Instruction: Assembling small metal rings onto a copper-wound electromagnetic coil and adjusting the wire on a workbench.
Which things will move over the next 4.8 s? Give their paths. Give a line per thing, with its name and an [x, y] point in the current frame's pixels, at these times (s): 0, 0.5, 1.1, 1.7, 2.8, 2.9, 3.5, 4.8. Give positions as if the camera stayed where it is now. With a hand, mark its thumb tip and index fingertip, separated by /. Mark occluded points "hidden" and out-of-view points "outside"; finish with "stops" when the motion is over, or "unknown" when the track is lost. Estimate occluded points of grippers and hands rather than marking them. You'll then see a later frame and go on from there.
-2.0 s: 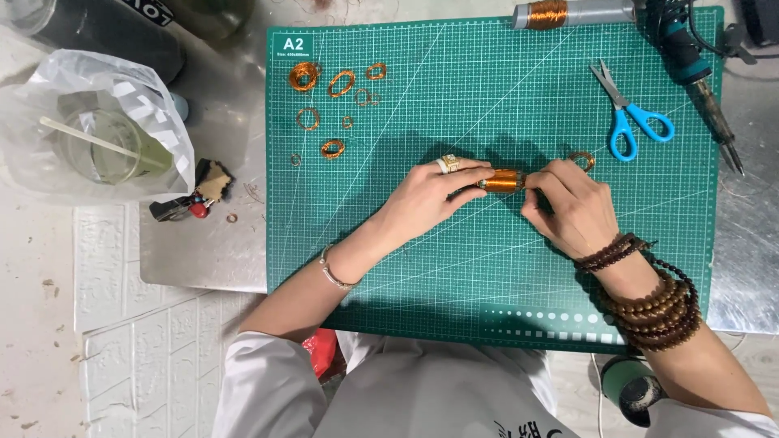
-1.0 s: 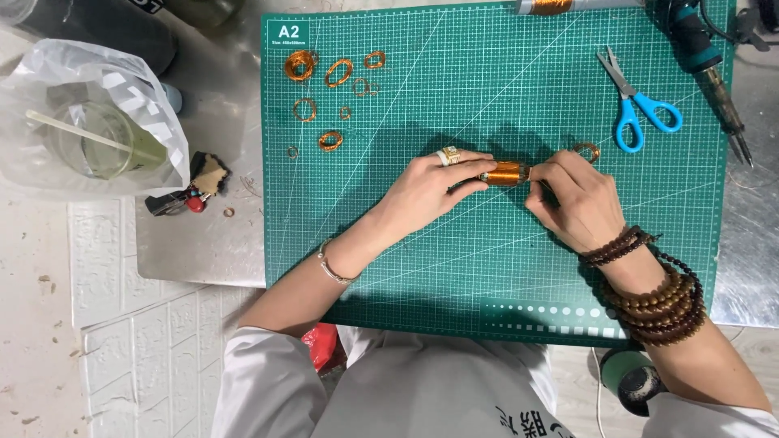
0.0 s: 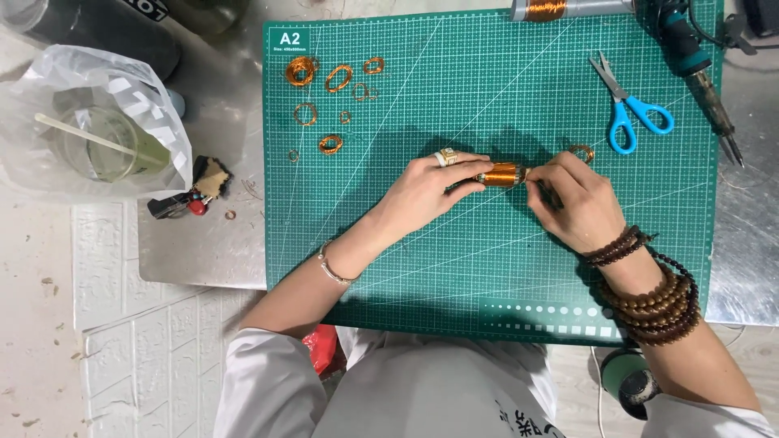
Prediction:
left hand: [482, 188]/[489, 170] [473, 182]/[475, 172] [473, 178]/[475, 176] [460, 176]/[463, 178] [421, 153]/[421, 150] [416, 149]/[417, 148] [409, 146]/[408, 148] [276, 136]/[275, 138]
right hand: [529, 180]/[527, 178] [530, 183]/[527, 178] [528, 180]/[527, 177] [528, 186]/[528, 183] [562, 176]/[564, 155] [560, 177]/[562, 153] [536, 188]/[537, 161] [525, 176]/[523, 160]

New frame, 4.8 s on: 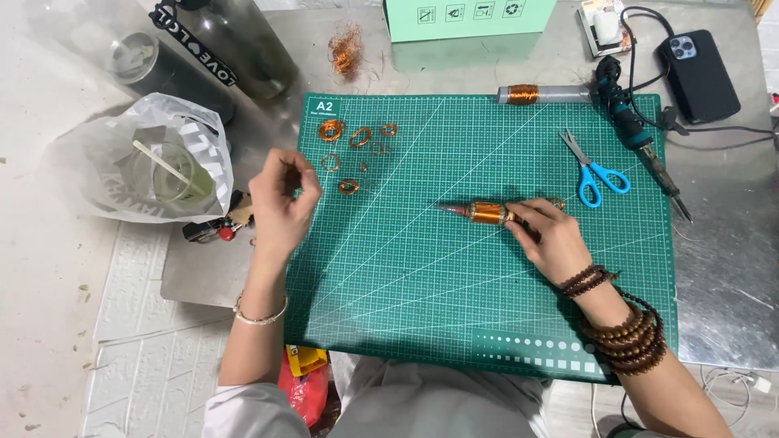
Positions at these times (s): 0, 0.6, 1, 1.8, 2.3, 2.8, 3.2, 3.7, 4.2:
left hand: [311, 171]/[310, 172] [446, 265]/[451, 258] [456, 226]/[468, 205] [454, 220]/[447, 222] [464, 238]/[465, 245] [458, 223]/[464, 217] [453, 219]/[459, 216] [393, 215]/[402, 215] [335, 201]/[340, 199]

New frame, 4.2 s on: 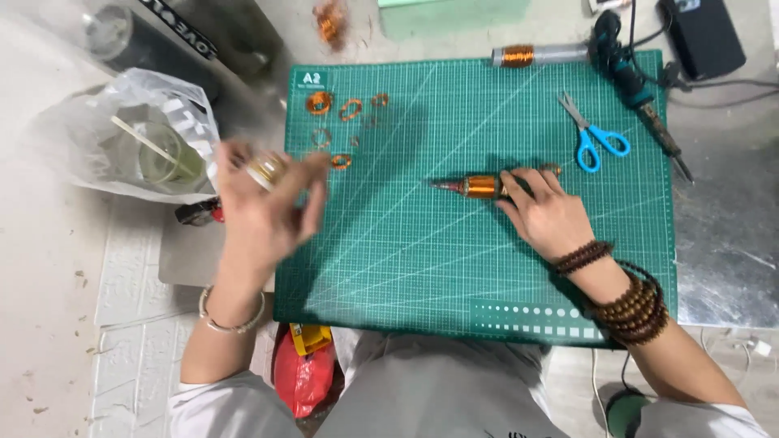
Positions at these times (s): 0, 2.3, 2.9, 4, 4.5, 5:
copper-wound motor armature: [482, 186] [492, 189] [491, 187] [492, 187] [498, 188] [504, 187]
thin copper wire strand: hidden hidden [614, 217] [645, 238] [646, 242] [576, 202]
left hand: [322, 170]/[327, 168] [477, 197]/[487, 182] [473, 197]/[483, 181] [484, 199]/[493, 181] [496, 197]/[502, 187] [500, 189]/[500, 185]
right hand: [501, 195]/[504, 174] [723, 154]/[707, 156] [627, 220]/[628, 219] [683, 244]/[675, 254] [696, 253]/[688, 264] [635, 260]/[638, 240]

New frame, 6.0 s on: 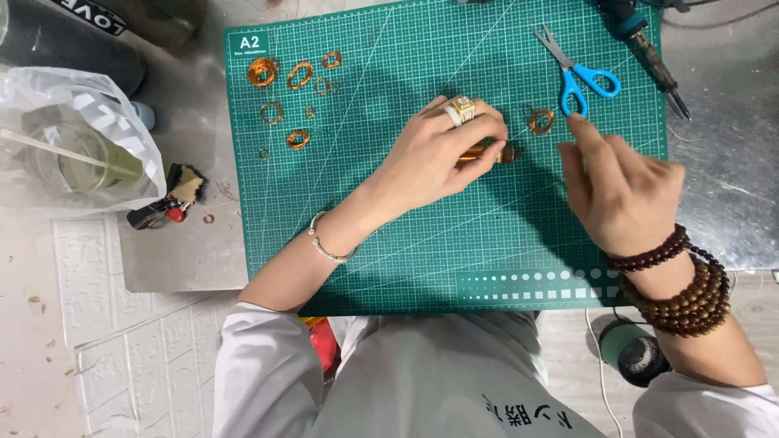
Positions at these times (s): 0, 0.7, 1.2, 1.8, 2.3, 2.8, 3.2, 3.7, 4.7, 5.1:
thin copper wire strand: hidden [562, 185] [533, 145] [525, 143] hidden hidden hidden hidden hidden hidden
left hand: [501, 142]/[501, 137] [493, 125]/[491, 127] [480, 125]/[481, 118] [485, 183]/[487, 179] [456, 157]/[454, 147] [447, 156]/[447, 145] [438, 154]/[440, 146] [442, 160]/[441, 141] [436, 155]/[441, 145] [435, 153]/[440, 144]
right hand: [561, 145]/[572, 122] [562, 216]/[552, 211] [531, 181]/[521, 181] [536, 169]/[520, 167] [543, 142]/[533, 138] [536, 140]/[524, 137] [529, 142]/[518, 139] [517, 144]/[517, 138] [512, 146]/[513, 143] [503, 145]/[503, 145]

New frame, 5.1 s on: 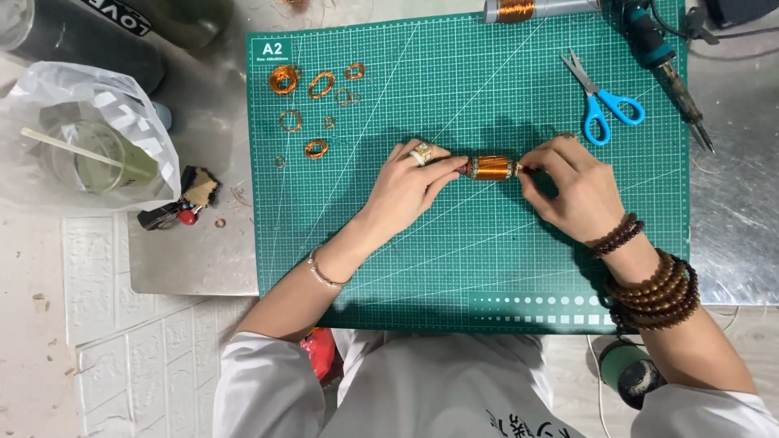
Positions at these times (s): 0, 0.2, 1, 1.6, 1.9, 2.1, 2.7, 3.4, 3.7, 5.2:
left hand: [455, 172]/[461, 164] [456, 173]/[462, 162] [456, 172]/[459, 166] [451, 169]/[453, 168] [405, 143]/[411, 148] [423, 171]/[405, 180] [439, 167]/[429, 172] [452, 171]/[454, 172] [447, 182]/[438, 189] [326, 154]/[329, 156]

